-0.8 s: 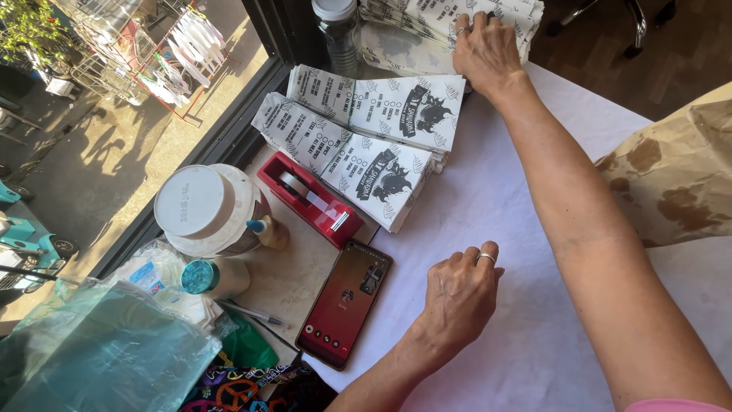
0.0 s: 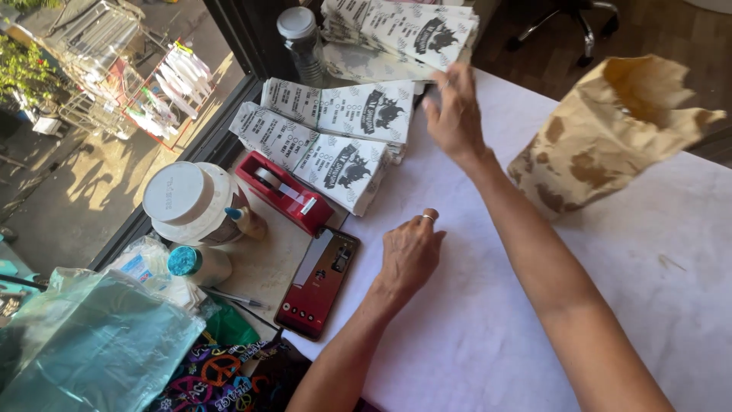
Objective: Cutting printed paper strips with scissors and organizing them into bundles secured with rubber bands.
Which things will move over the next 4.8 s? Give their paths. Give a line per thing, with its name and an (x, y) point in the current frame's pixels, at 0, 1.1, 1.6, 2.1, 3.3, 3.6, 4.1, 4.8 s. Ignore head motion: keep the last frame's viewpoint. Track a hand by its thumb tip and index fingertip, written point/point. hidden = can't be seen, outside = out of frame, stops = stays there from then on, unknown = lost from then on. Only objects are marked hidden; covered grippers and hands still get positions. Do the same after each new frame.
left hand: (441, 233)/(433, 218) outside outside unknown

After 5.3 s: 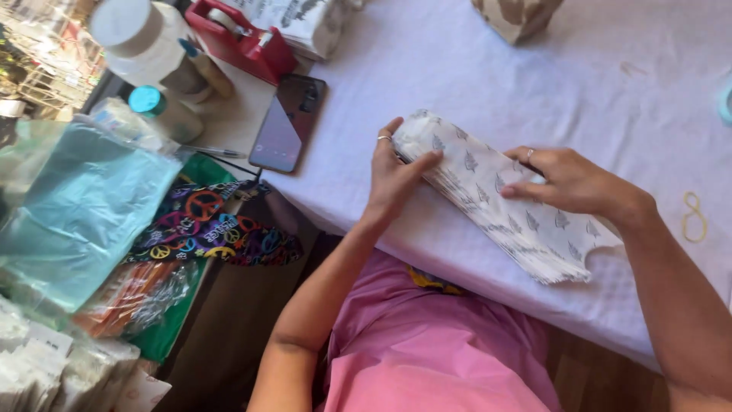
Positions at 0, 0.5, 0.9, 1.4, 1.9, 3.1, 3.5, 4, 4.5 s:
bundle of leaf-printed paper strips: (498, 197) (489, 189) (490, 196) (491, 197) (497, 213) (513, 220) (526, 206) (529, 207) (541, 215)
left hand: (440, 155)/(401, 119) (440, 152)/(398, 122) (435, 158)/(412, 126) (431, 160)/(406, 123) (431, 172)/(419, 160) (433, 208)/(427, 192) (426, 162)/(459, 206) (431, 161)/(468, 206) (447, 223)/(455, 216)
right hand: (505, 196)/(503, 166) (473, 237)/(494, 160) (539, 211)/(544, 165) (537, 220)/(541, 205) (545, 220)/(552, 183) (489, 251)/(511, 230) (550, 219)/(546, 209) (550, 225)/(551, 211) (536, 234)/(534, 227)

